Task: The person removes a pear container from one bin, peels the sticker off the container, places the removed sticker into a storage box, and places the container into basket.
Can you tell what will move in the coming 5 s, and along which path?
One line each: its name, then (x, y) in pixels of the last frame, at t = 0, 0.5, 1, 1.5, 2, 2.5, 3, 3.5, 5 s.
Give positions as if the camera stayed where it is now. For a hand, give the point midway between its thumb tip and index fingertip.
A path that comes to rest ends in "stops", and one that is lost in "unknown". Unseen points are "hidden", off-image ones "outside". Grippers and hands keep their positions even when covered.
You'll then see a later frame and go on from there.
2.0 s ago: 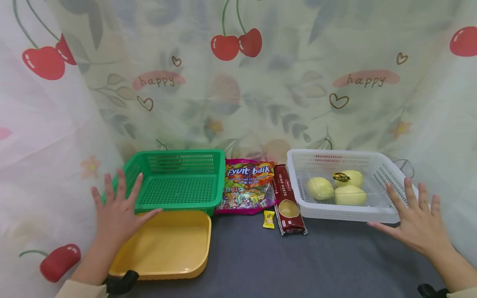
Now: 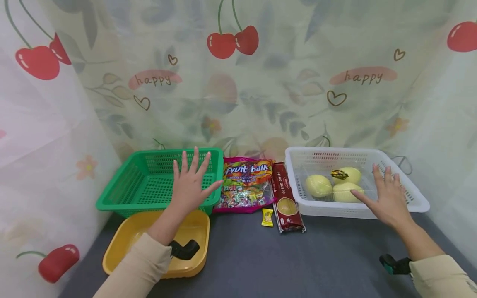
left hand: (217, 167) (234, 166) (261, 169) (271, 167) (276, 164) (286, 167) (292, 169) (299, 176) (299, 181)
right hand: (360, 176) (360, 172) (355, 170) (355, 167) (357, 164) (361, 165) (360, 171) (362, 173) (361, 180)

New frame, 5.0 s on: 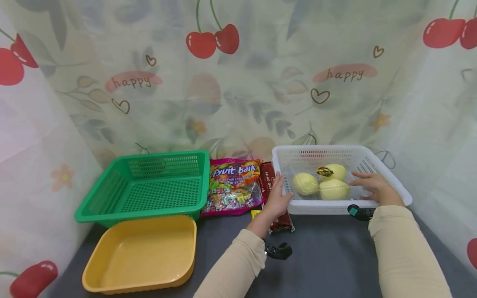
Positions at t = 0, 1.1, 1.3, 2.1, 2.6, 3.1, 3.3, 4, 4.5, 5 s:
clear plastic container of pears: (324, 182) (319, 179) (317, 178) (316, 175) (316, 175) (317, 173) (318, 173) (325, 165) stops
black and gold sticker: (325, 171) (319, 168) (317, 166) (317, 164) (317, 163) (318, 164) (318, 164) (327, 155) stops
right hand: (347, 176) (342, 173) (341, 172) (342, 168) (344, 167) (345, 166) (346, 166) (352, 161) (358, 162) (359, 162)

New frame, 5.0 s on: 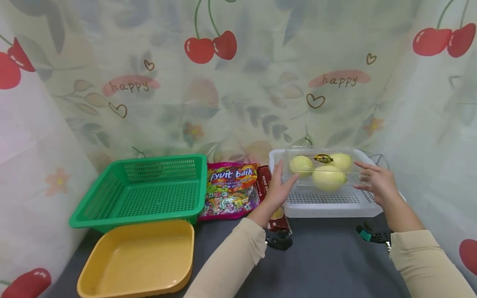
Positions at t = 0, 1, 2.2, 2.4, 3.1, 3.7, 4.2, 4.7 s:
clear plastic container of pears: (322, 169) (322, 167) (300, 174) (293, 177) (271, 198) (263, 216) (260, 227) (255, 238)
black and gold sticker: (323, 158) (323, 155) (301, 162) (295, 165) (273, 184) (264, 202) (260, 213) (255, 225)
left hand: (288, 165) (292, 164) (266, 173) (260, 178) (247, 210) (241, 233) (237, 246) (233, 258)
right hand: (354, 165) (356, 163) (338, 176) (333, 180) (303, 208) (294, 229) (289, 239) (285, 252)

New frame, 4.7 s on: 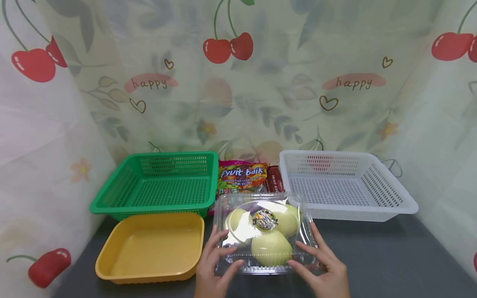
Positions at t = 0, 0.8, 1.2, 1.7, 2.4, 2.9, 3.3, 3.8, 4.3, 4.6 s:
clear plastic container of pears: (263, 233) (259, 251) (260, 254) stops
black and gold sticker: (264, 220) (260, 238) (261, 242) stops
left hand: (241, 250) (237, 268) stops
right hand: (292, 249) (285, 265) (284, 269) (282, 269) (288, 258) (290, 237) (283, 224) (268, 222) (262, 223) (259, 227)

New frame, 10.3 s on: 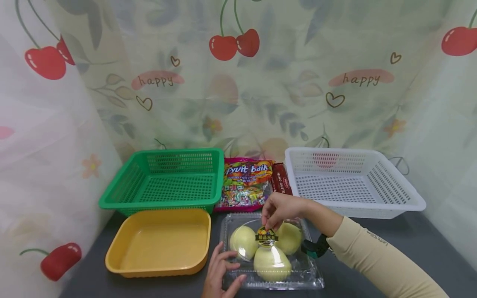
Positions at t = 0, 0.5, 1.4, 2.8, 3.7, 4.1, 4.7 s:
black and gold sticker: (267, 236) (265, 231) (261, 223) (256, 221) (247, 218) (243, 218) (228, 219)
right hand: (264, 224) (264, 218) (259, 211) (254, 208) (249, 207) (244, 207) (231, 207)

